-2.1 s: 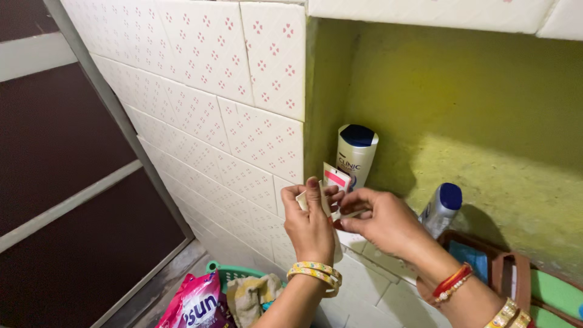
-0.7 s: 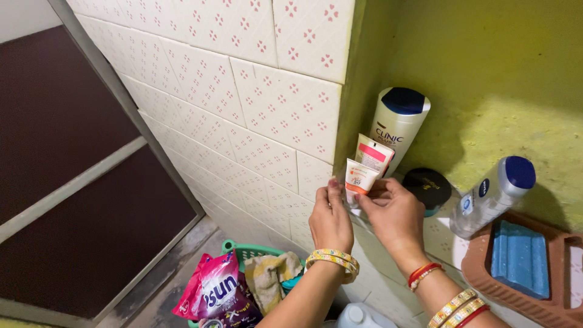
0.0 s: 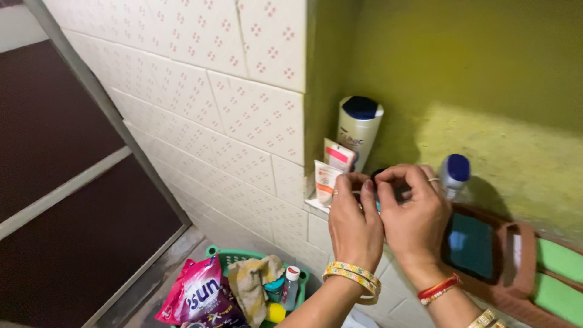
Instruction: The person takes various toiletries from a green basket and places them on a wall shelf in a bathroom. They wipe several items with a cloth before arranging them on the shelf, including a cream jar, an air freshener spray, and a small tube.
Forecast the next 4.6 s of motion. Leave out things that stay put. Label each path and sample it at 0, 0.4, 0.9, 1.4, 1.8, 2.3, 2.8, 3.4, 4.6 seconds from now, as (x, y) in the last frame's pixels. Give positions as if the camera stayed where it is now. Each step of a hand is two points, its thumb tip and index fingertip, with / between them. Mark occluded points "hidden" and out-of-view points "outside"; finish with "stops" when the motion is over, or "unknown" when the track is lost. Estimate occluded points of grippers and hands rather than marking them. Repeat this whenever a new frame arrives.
clear Nivea bottle with blue cap: (453, 178) (453, 178) (448, 188) (402, 172) (397, 167) (391, 170) (386, 165) stops
round jar with black lid and teal label: (381, 179) (394, 184) (392, 189) (375, 202) (370, 203) (367, 206) (370, 200) (358, 203) (358, 203)
beige and yellow cloth: (252, 283) (252, 283) (252, 283) (252, 283) (252, 283) (252, 283) (252, 283) (252, 283) (254, 260)
left hand: (367, 182)/(363, 182) (420, 211)/(405, 175) (399, 205)/(388, 172) (389, 221)/(372, 188) (382, 223)/(367, 190) (376, 222)/(365, 194) (396, 221)/(385, 190) (288, 235)/(284, 226) (243, 271)/(235, 260)
right hand: (383, 182)/(387, 178) (444, 183)/(512, 141) (451, 191)/(475, 167) (406, 168)/(419, 137) (401, 164)/(415, 134) (396, 169)/(418, 134) (410, 173)/(448, 131) (303, 225)/(299, 221) (269, 280)/(269, 271)

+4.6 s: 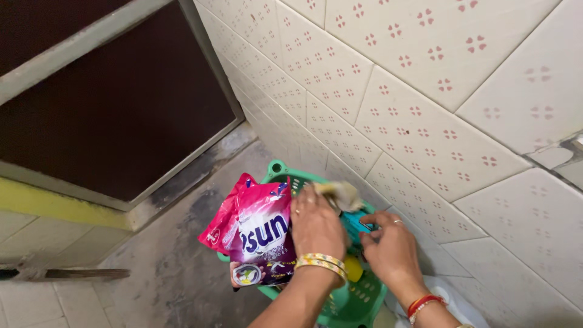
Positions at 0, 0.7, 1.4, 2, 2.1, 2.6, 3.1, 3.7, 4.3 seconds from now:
teal jar with teal lid: (357, 227) (348, 235) (352, 235) (385, 212) (396, 211) (539, 247) outside outside outside
beige and yellow cloth: (339, 195) (307, 182) (306, 183) (316, 175) (313, 189) stops
left hand: (327, 212)/(314, 190) (336, 238)/(331, 220) (341, 247)/(337, 215) (381, 254)/(367, 190) (395, 258)/(378, 192) outside unknown
right hand: (364, 234)/(365, 221) (357, 243)/(347, 210) (364, 251)/(356, 217) (389, 244)/(402, 189) (404, 245)/(419, 188) outside unknown

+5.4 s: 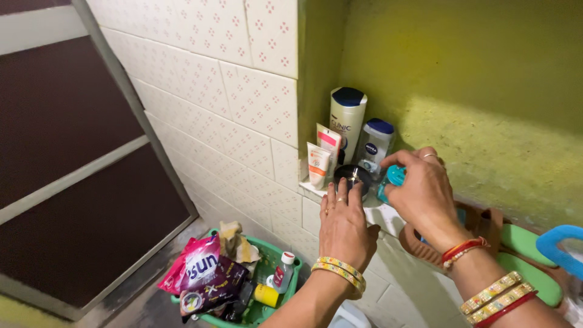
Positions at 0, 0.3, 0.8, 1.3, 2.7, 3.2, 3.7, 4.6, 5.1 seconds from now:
square cream jar with brown and white lid: hidden hidden hidden hidden (248, 251) (251, 251) (255, 225) (240, 156) (226, 90)
beige and yellow cloth: (237, 243) (237, 243) (237, 243) (239, 237) (231, 240) (230, 239) (247, 225) (250, 127) (264, 164)
left hand: (375, 229)/(356, 183) (329, 226)/(318, 194) (254, 229)/(249, 218) (235, 247)/(233, 238) (237, 242)/(234, 241) (233, 240)/(234, 238) (244, 220)/(246, 212) (261, 192)/(225, 120) (195, 122)/(192, 22)
right hand: (391, 186)/(387, 163) (335, 193)/(336, 182) (270, 215)/(271, 206) (252, 244)/(255, 237) (248, 257)/(256, 247) (245, 258)/(263, 244) (254, 234)/(272, 221) (236, 155)/(269, 131) (269, 106)/(248, 106)

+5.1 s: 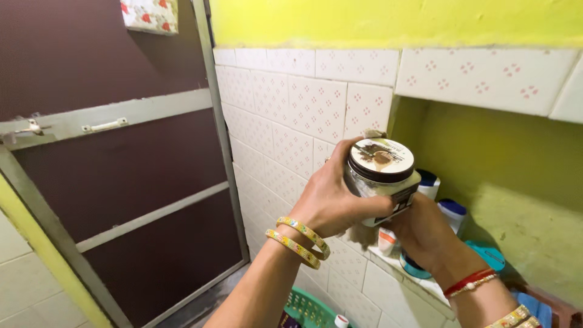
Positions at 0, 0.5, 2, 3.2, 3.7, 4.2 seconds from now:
square cream jar with brown and white lid: (381, 179) (370, 162) (384, 141) (411, 165) (390, 172) (397, 189)
beige and yellow cloth: (366, 230) (433, 158) (429, 94) (429, 104) (413, 124) (396, 140)
left hand: (386, 204)/(369, 138) (374, 175)/(339, 129) (458, 120)/(353, 129) (443, 133)/(374, 138) (362, 125)/(359, 154) (401, 140)/(362, 157)
right hand: (392, 188)/(370, 185) (469, 144)/(461, 152) (485, 65)/(429, 90) (449, 109)/(406, 121) (435, 101)/(403, 115) (419, 113)/(388, 128)

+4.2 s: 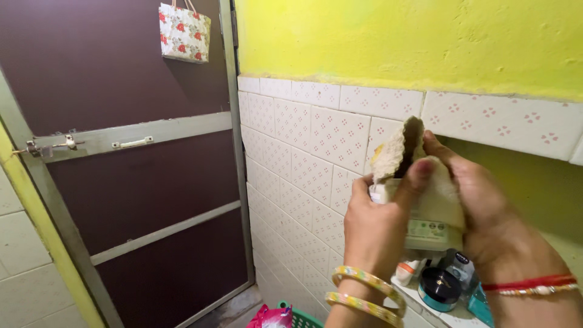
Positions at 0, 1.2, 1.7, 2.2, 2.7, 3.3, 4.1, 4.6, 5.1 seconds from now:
square cream jar with brown and white lid: (417, 211) (420, 192) (411, 184) (382, 211) (375, 210) (401, 179) (424, 155) (439, 157) (422, 155)
beige and yellow cloth: (414, 169) (443, 156) (451, 147) (408, 196) (390, 185) (429, 135) (462, 162) (487, 148) (461, 178)
left hand: (422, 170)/(383, 182) (442, 159)/(420, 145) (389, 161)/(374, 166) (385, 170)/(395, 163) (363, 167)/(364, 175) (349, 134)/(397, 130) (476, 135)/(401, 142) (408, 125)/(403, 132) (471, 147)/(398, 142)
right hand: (435, 146)/(407, 157) (467, 115)/(431, 119) (469, 141)/(454, 135) (391, 144)/(373, 164) (402, 158)/(383, 163) (468, 134)/(430, 135) (473, 167)/(474, 130) (499, 150)/(465, 123) (491, 132)/(445, 125)

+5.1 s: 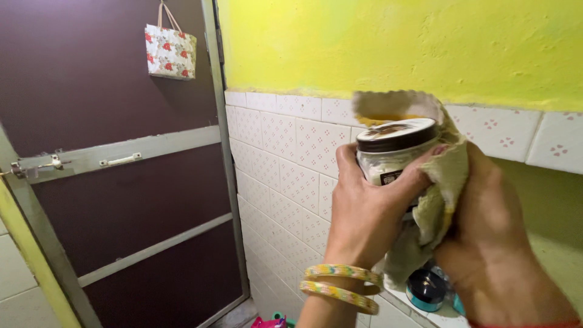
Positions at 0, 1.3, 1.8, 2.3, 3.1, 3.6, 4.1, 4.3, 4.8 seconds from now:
square cream jar with brown and white lid: (398, 162) (387, 189) (377, 186) (393, 191) (463, 191) (529, 227) (516, 257) (510, 269) (512, 277)
beige and yellow cloth: (437, 182) (414, 200) (413, 196) (440, 211) (494, 234) outside outside outside outside
left hand: (439, 154)/(377, 150) (384, 159)/(369, 174) (407, 181)/(365, 166) (412, 181)/(366, 177) (490, 233)/(430, 158) (560, 262)/(493, 204) (536, 286)/(488, 235) (530, 297)/(487, 249) (525, 297)/(487, 266)
right hand: (461, 139)/(420, 133) (425, 140)/(399, 150) (412, 134)/(382, 150) (431, 185)/(405, 174) (500, 176)/(476, 180) (580, 236)/outside (556, 287)/(541, 241) (534, 302)/(525, 252) (524, 308)/(535, 271)

